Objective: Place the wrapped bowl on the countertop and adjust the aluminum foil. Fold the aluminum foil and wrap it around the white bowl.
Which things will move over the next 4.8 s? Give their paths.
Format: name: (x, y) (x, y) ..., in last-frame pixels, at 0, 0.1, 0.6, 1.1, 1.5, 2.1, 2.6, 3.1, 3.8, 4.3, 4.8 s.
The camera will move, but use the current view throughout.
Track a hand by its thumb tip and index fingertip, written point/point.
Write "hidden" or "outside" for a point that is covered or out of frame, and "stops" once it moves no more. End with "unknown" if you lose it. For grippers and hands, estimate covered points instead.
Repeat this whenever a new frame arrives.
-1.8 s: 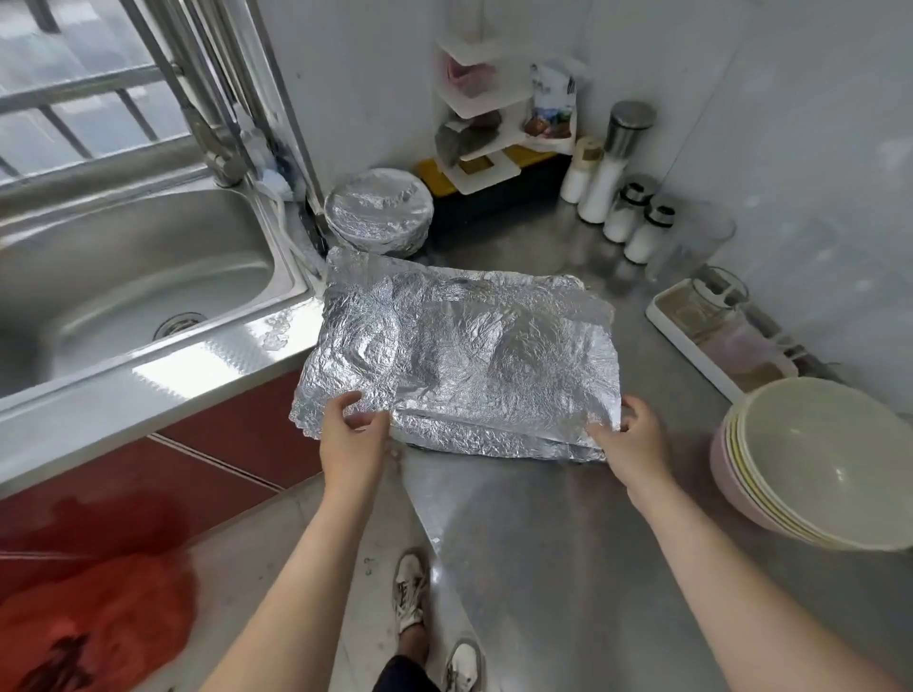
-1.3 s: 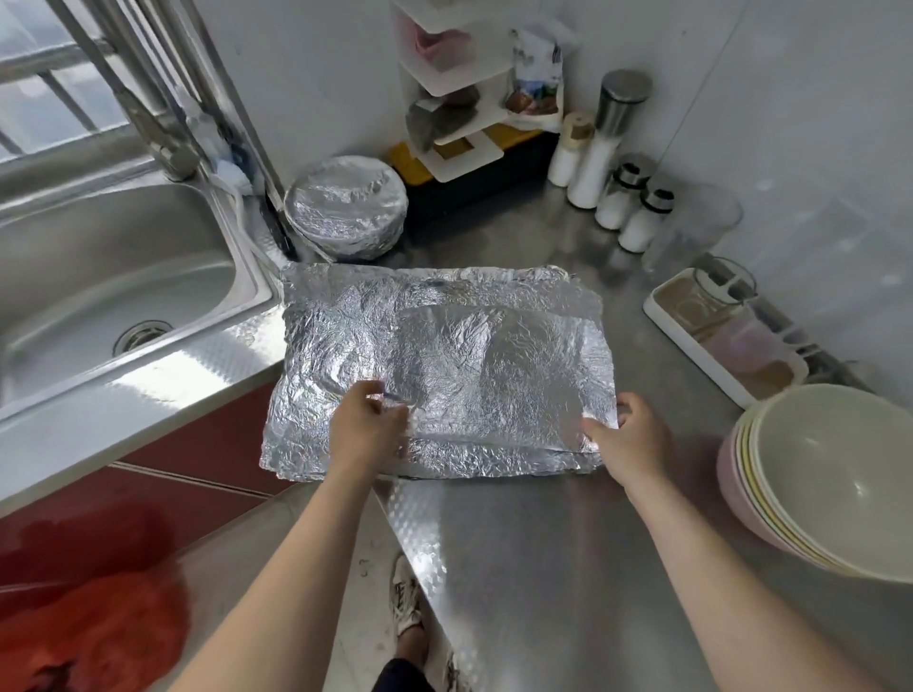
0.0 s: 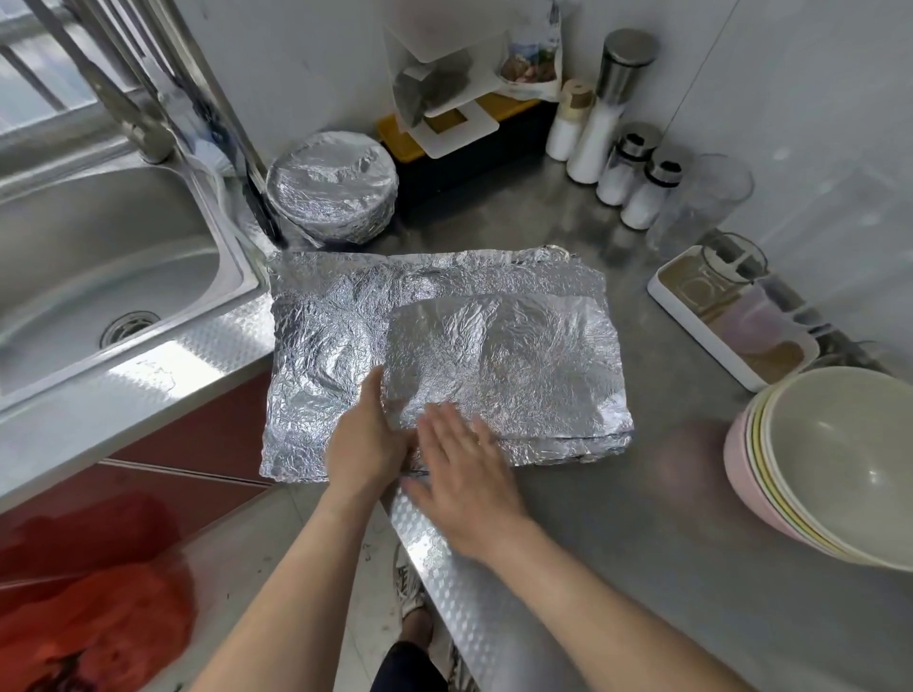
aluminum foil sheet: (506, 368) (508, 369) (506, 365) (508, 372) (506, 358) (501, 351) (444, 276) (503, 412) (517, 409) (600, 304) (430, 282)
white bowl: (847, 465) (847, 465) (847, 465) (847, 465) (847, 465) (847, 465) (847, 465) (847, 465) (869, 461) outside (558, 485)
left hand: (420, 426)/(377, 362) (423, 425)/(377, 364) (425, 429)/(379, 366) (388, 433)/(384, 378) (453, 435)/(488, 396) (467, 389)/(479, 363) (443, 378)/(443, 368) (459, 473)/(449, 479) (475, 456)/(472, 424) (493, 335)/(487, 334) (352, 385)/(360, 394)
right hand: (404, 467)/(424, 403) (401, 485)/(424, 415) (532, 466)/(556, 407) (566, 461)/(582, 402) (555, 419)/(572, 414) (560, 404)/(549, 361) (560, 383)/(548, 389) (592, 448)/(600, 416) (779, 447)/(771, 463) (851, 445)/(841, 472) (562, 605)/(547, 603)

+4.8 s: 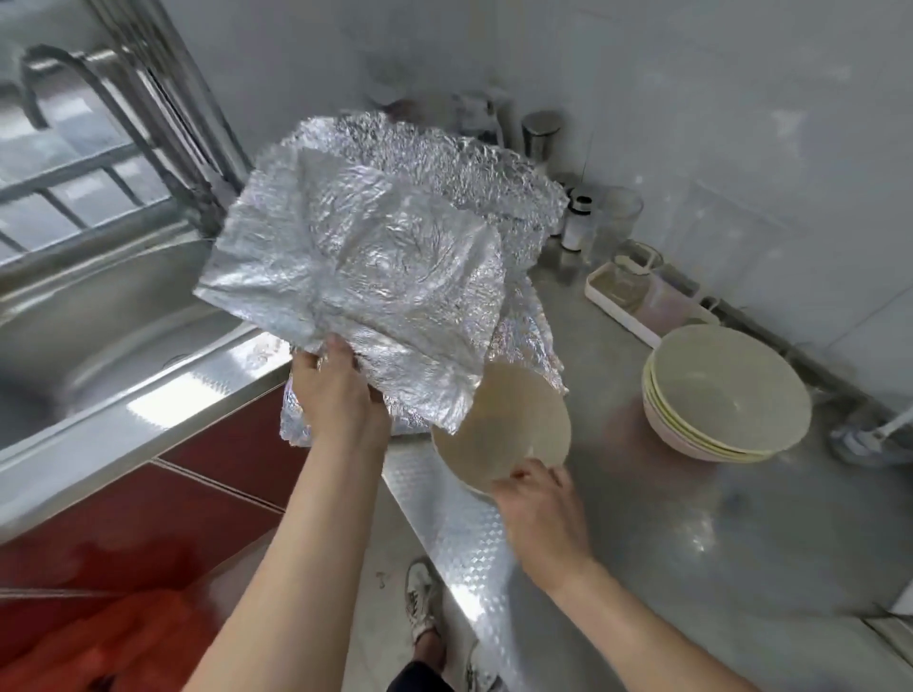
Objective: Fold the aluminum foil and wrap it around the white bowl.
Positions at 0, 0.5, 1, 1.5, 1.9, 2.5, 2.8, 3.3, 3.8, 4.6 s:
aluminum foil sheet: (382, 264) (452, 390) (512, 425) (519, 417) (518, 359) (521, 328) (479, 395) (487, 422) (491, 413) (497, 421)
white bowl: (504, 427) hidden hidden hidden (504, 451) (503, 462) (499, 479) hidden hidden hidden
left hand: (338, 333)/(342, 335) (416, 439)/(408, 438) (400, 420)/(396, 438) (400, 419)/(399, 447) (378, 408)/(395, 420) (455, 489)/(439, 457) (456, 482)/(450, 456) (339, 469)/(345, 452) (381, 449)/(369, 416) (498, 493)/(501, 451)
right hand: (506, 510)/(496, 510) (546, 395)/(555, 389) (598, 393)/(613, 388) (607, 379)/(617, 393) (622, 354)/(622, 352) (600, 410)/(605, 411) (584, 424)/(583, 425) (592, 410)/(592, 411) (608, 413)/(611, 413) (623, 393)/(610, 406)

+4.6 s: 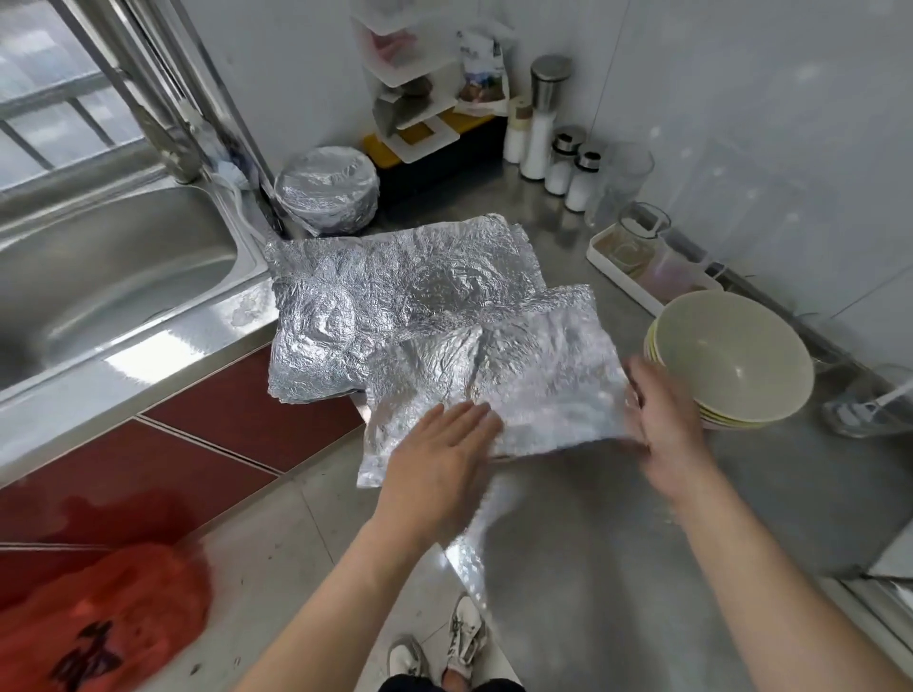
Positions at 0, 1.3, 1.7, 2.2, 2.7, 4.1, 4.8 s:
aluminum foil sheet: (496, 382) (486, 386) (491, 386) (496, 380) (489, 369) (486, 398) (479, 409)
left hand: (495, 454)/(499, 413) (396, 428)/(363, 376) (493, 468)/(496, 428) (488, 459)/(481, 441) (492, 441)/(480, 442) (510, 482)/(496, 487) (512, 498)/(510, 488)
right hand: (627, 357)/(613, 370) (589, 459)/(540, 407) (551, 496)/(527, 434) (534, 456)/(531, 448) (538, 445)/(527, 434) (513, 477)/(519, 481) (567, 482)/(549, 473)

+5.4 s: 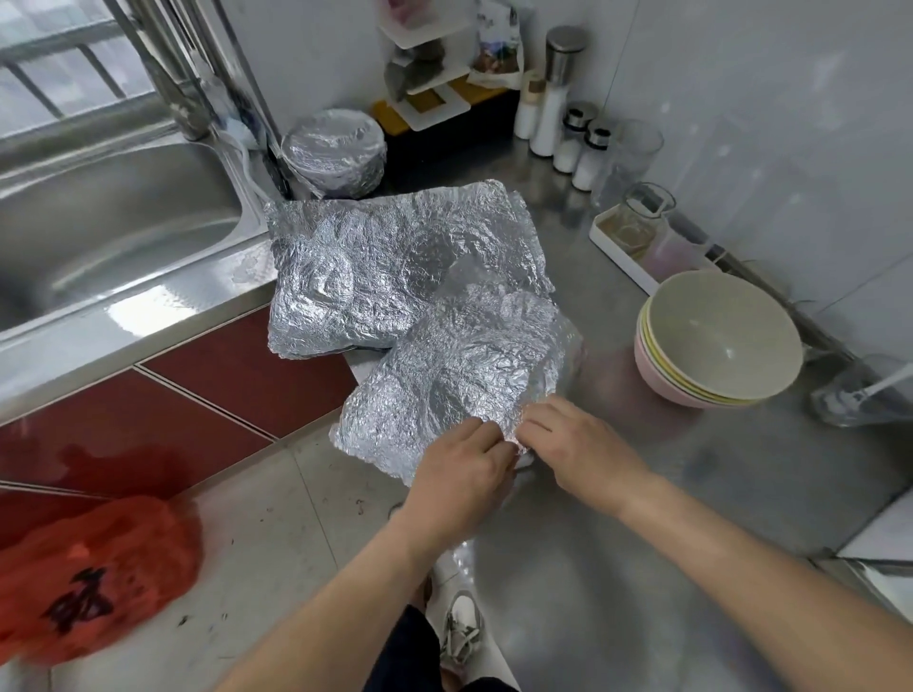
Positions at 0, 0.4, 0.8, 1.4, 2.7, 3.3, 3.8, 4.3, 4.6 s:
aluminum foil sheet: (468, 371) (461, 380) (456, 376) (469, 378) (464, 375) (468, 376) (464, 377) (460, 398) (455, 399)
left hand: (518, 456)/(498, 464) (498, 464)/(499, 450) (496, 466)/(497, 448) (509, 451)/(509, 440) (498, 477)/(502, 439) (485, 460)/(485, 432) (495, 465)/(484, 463) (528, 464)/(523, 458) (485, 462)/(489, 442)
right hand: (553, 441)/(534, 448) (525, 461)/(518, 454) (550, 439)/(535, 447) (530, 459)/(523, 444) (541, 450)/(526, 447) (512, 461)/(511, 435) (520, 453)/(527, 462) (541, 469)/(532, 448) (537, 468)/(523, 467)

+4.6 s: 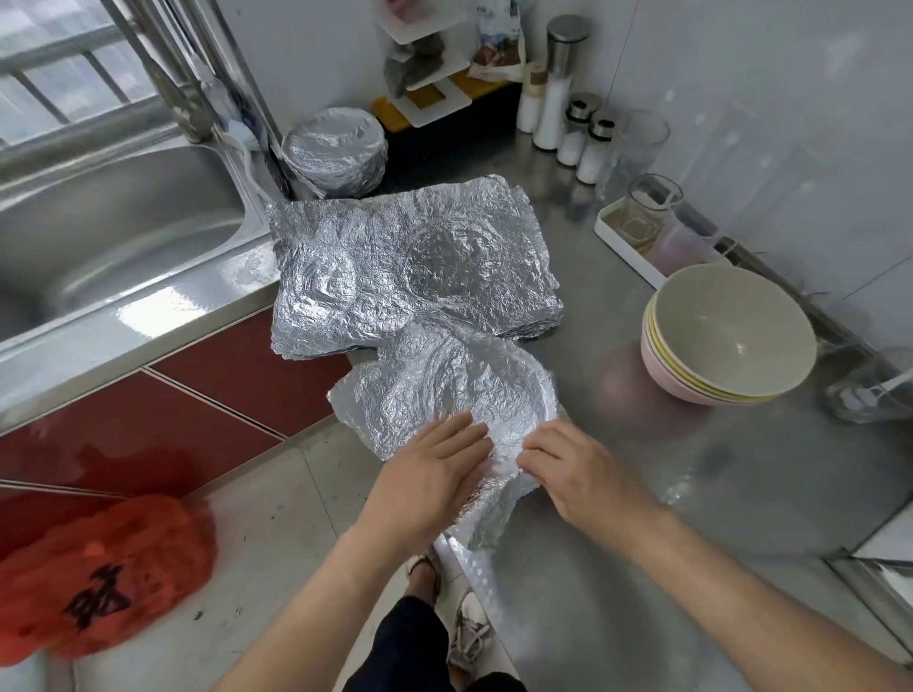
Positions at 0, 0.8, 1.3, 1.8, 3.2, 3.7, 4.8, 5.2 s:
aluminum foil sheet: (456, 399) (458, 405) (474, 400) (475, 405) (482, 405) (482, 404) (491, 407) (496, 410)
white bowl: (488, 399) (483, 402) (495, 397) (495, 397) (503, 400) stops
left hand: (488, 464)/(492, 443) (485, 472)/(481, 467) (489, 467)/(486, 456) (408, 438)/(375, 416) (519, 476)/(510, 465) (524, 475)/(519, 470) (517, 488)/(514, 480) (510, 481)/(499, 473)
right hand: (541, 468)/(527, 468) (527, 455)/(527, 469) (555, 427)/(547, 424) (531, 440)/(531, 469) (542, 450)/(548, 442) (553, 466)/(548, 479) (560, 465)/(558, 471) (534, 491)/(533, 475)

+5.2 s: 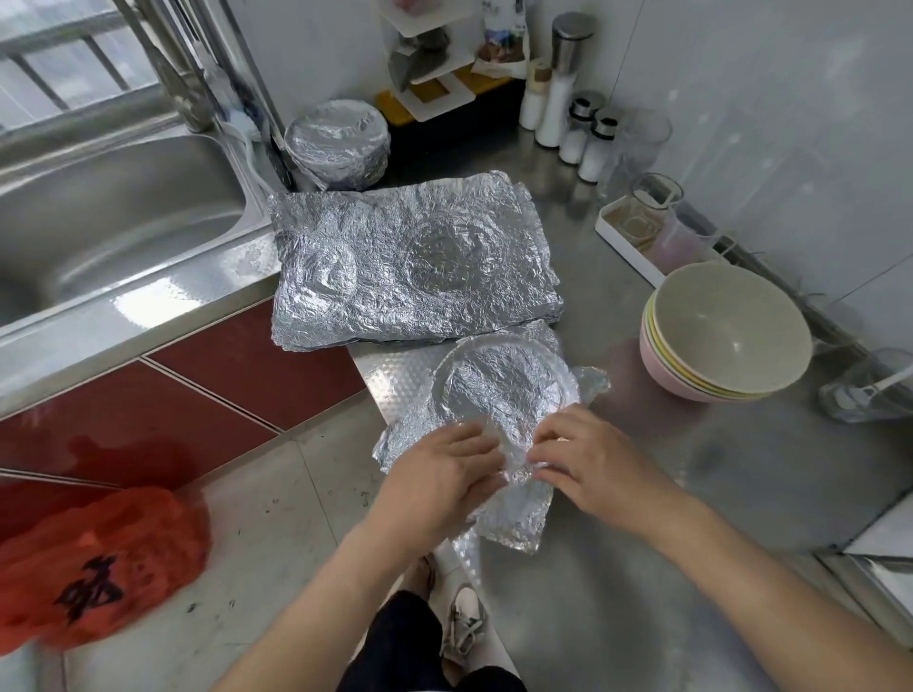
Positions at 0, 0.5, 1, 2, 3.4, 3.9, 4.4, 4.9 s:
aluminum foil sheet: (496, 402) (496, 403) (499, 392) (489, 389) (491, 400) (476, 403) stops
white bowl: (505, 399) (506, 400) (503, 392) (489, 391) (491, 400) (476, 406) stops
left hand: (509, 472)/(498, 465) (507, 473)/(497, 464) (536, 446)/(524, 452) (518, 457)/(514, 447) (497, 474)/(484, 473) (534, 467)/(520, 459) (542, 459)/(531, 469) (550, 436)/(543, 449)
right hand: (533, 483)/(531, 467) (563, 458)/(558, 474) (543, 485)/(535, 456) (522, 487)/(518, 457) (547, 460)/(532, 460) (541, 454)/(531, 441) (555, 476)/(549, 446) (559, 458)/(548, 436)

